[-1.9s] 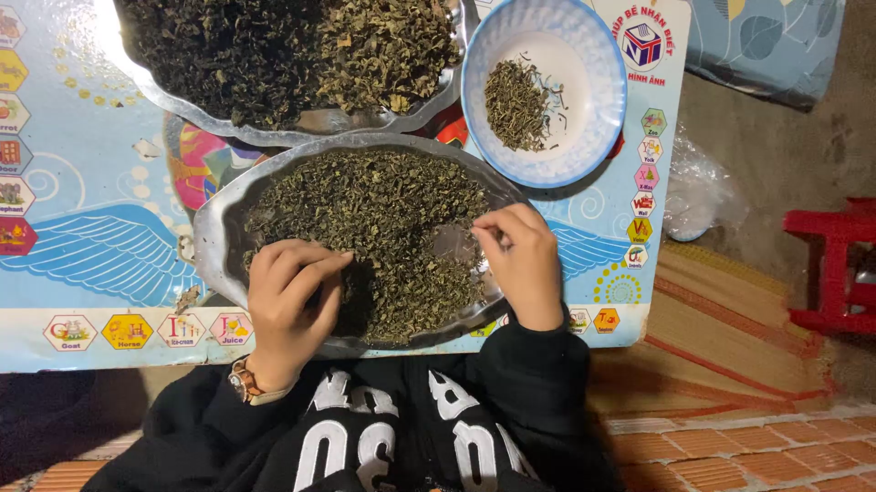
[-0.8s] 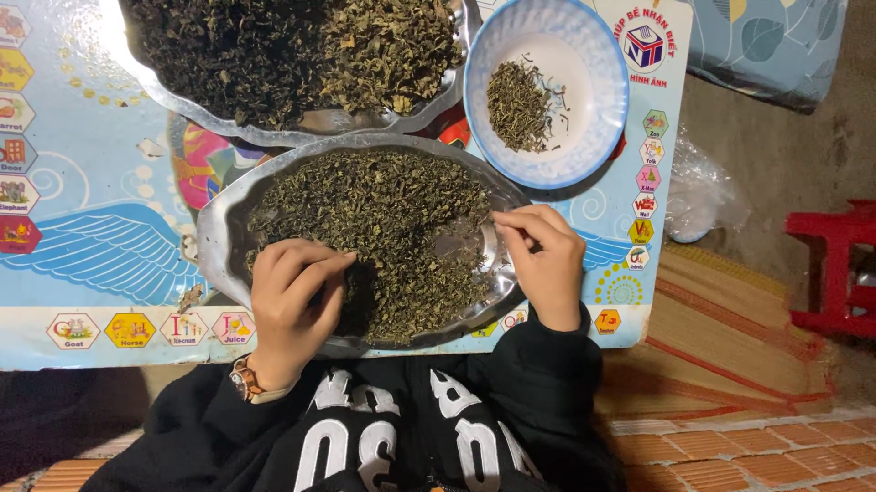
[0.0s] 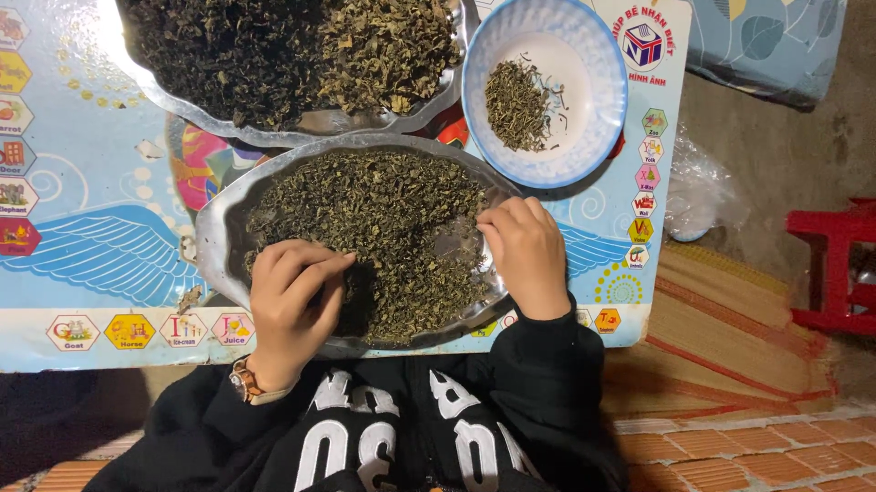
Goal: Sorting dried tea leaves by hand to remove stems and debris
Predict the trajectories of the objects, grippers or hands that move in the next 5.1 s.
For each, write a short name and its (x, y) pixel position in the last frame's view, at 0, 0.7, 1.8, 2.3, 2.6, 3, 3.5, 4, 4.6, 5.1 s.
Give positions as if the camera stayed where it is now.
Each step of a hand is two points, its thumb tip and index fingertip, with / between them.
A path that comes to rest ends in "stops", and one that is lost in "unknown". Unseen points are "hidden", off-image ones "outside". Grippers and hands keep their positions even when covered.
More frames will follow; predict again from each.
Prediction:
left hand: (334, 269)/(352, 260) (335, 268)/(350, 262) (373, 272)/(376, 256) (360, 270)/(367, 261) stops
right hand: (482, 222)/(485, 222) (513, 215)/(513, 220) (416, 251)/(395, 209) (380, 253)/(375, 251) (391, 236)/(388, 236) (393, 242)/(394, 233) (413, 232)/(411, 236) (376, 247)/(369, 246) (417, 250)/(415, 252) (403, 255)/(403, 255)

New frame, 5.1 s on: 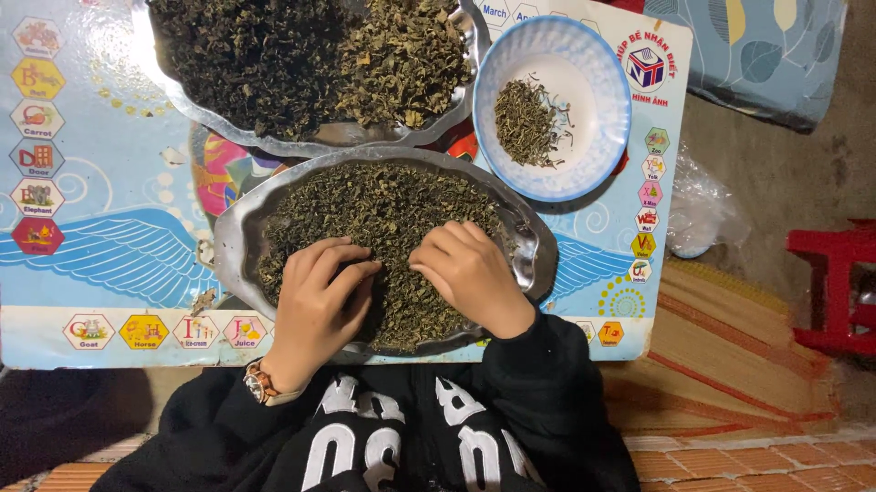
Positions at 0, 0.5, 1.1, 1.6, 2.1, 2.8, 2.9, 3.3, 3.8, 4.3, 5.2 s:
right hand: (413, 263)/(413, 263) (440, 284)/(440, 289) (432, 279)/(430, 282) (461, 266)/(457, 265) (525, 219)/(527, 219) (471, 245)/(465, 246) (475, 246)/(466, 244) (489, 242)/(479, 239) (546, 192)/(549, 172) (423, 260)/(423, 254) (440, 238)/(448, 205)

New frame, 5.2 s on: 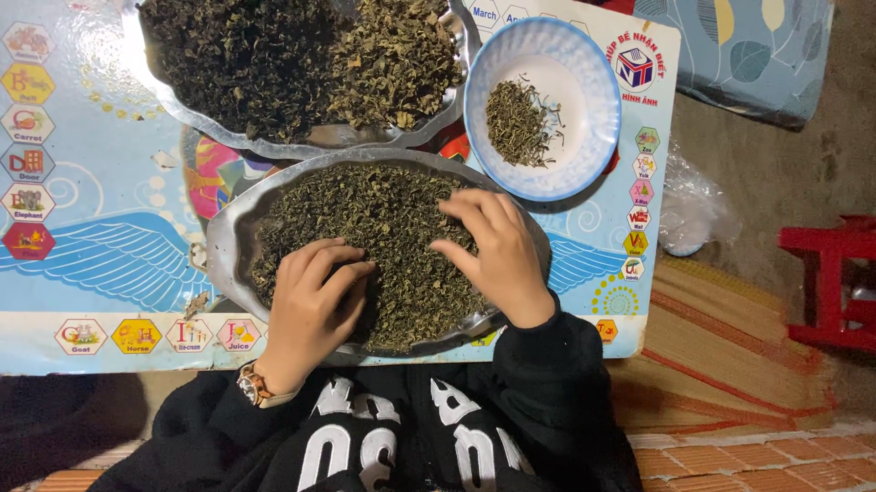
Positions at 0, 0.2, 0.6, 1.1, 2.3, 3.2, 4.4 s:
left hand: (363, 280)/(372, 270) (364, 279)/(374, 268) (363, 276)/(373, 267) (363, 277)/(372, 268) (364, 277)/(373, 268) (360, 278)/(369, 273) (401, 269)/(403, 276)
right hand: (432, 237)/(440, 204) (408, 274)/(401, 198) (415, 262)/(393, 236) (463, 261)/(447, 246) (427, 274)/(410, 240) (475, 262)/(477, 234) (436, 277)/(431, 270)

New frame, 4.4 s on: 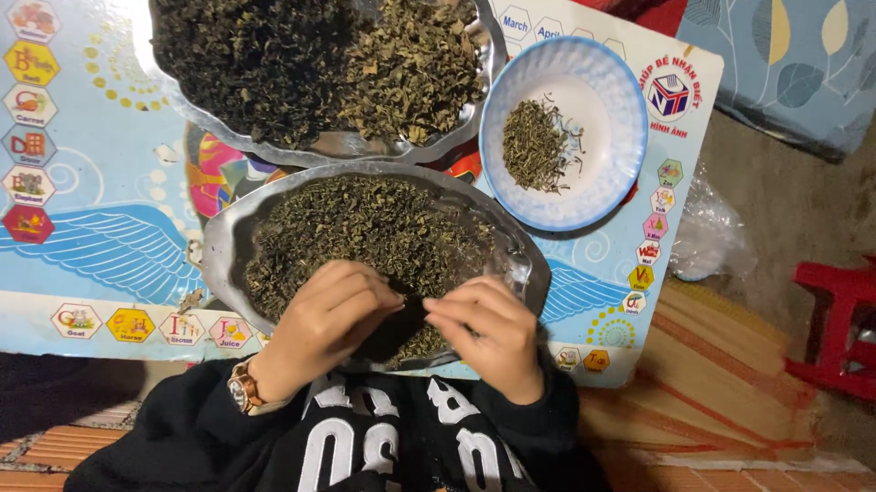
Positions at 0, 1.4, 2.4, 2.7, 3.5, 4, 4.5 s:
left hand: (394, 300)/(396, 306) (407, 326)/(405, 315) (319, 278)/(304, 218) (346, 282)/(352, 221) (323, 250)/(333, 225) (326, 244)/(339, 232) (327, 245)/(342, 239)
right hand: (429, 311)/(424, 305) (422, 312)/(420, 317) (396, 289)/(400, 207) (361, 286)/(363, 200) (446, 290)/(437, 257) (407, 278)/(412, 277) (438, 267)/(430, 257)

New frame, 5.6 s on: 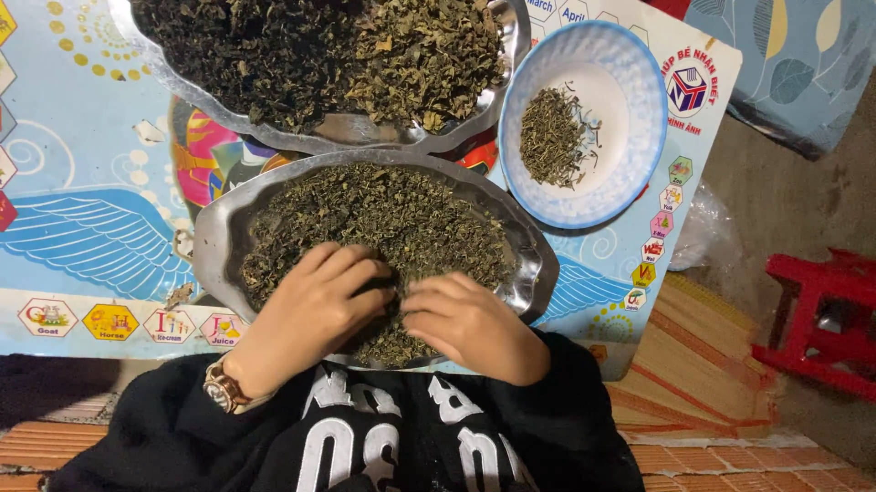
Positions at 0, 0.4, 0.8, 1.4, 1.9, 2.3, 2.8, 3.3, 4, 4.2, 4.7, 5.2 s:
left hand: (381, 302)/(385, 299) (334, 256)/(344, 260) (344, 258)/(348, 263) (343, 258)/(348, 261) (340, 259)/(348, 263) (321, 246)/(326, 225) (322, 257)/(295, 204) (364, 278)/(368, 233) (313, 263)/(334, 257) (314, 258)/(329, 258) (325, 261)/(335, 260) (323, 260)/(333, 266)
right hand: (407, 328)/(403, 325) (454, 288)/(453, 283) (393, 279)/(394, 284) (432, 275)/(426, 274) (490, 250)/(483, 250) (548, 176)/(559, 152) (385, 264)/(353, 175) (403, 259)/(372, 230) (439, 271)/(436, 275) (424, 265)/(419, 230) (391, 278)/(365, 237) (433, 295)/(418, 275)

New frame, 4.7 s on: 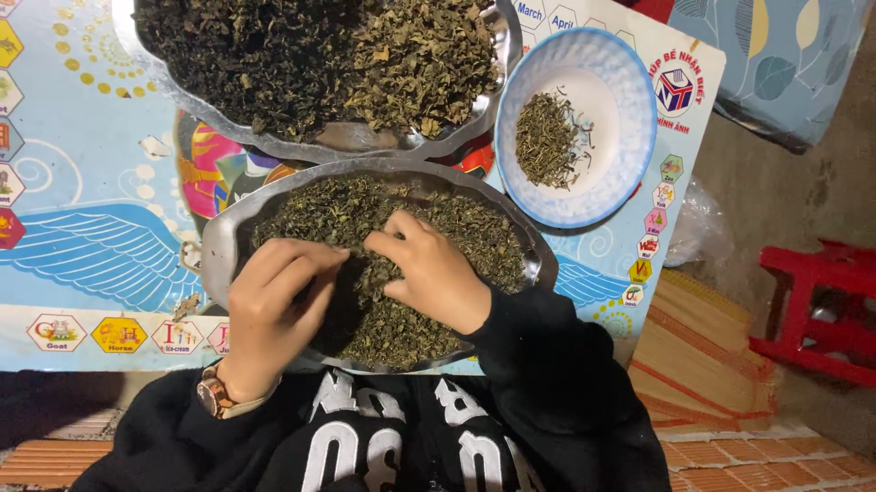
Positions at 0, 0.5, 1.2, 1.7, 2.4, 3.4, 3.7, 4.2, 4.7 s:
left hand: (332, 265)/(343, 264) (330, 265)/(341, 270) (344, 299)/(353, 299) (341, 298)/(353, 296) (316, 298)/(326, 289) (314, 296)/(331, 292) (317, 299)/(337, 295) (377, 280)/(384, 275) (372, 285)/(375, 268)
right hand: (395, 281)/(369, 242) (438, 295)/(423, 276) (448, 296)/(440, 274) (457, 312)/(450, 306) (368, 435)/(338, 389) (425, 356)/(423, 275) (399, 325)/(396, 259) (416, 284)/(400, 255) (415, 272)/(410, 251)

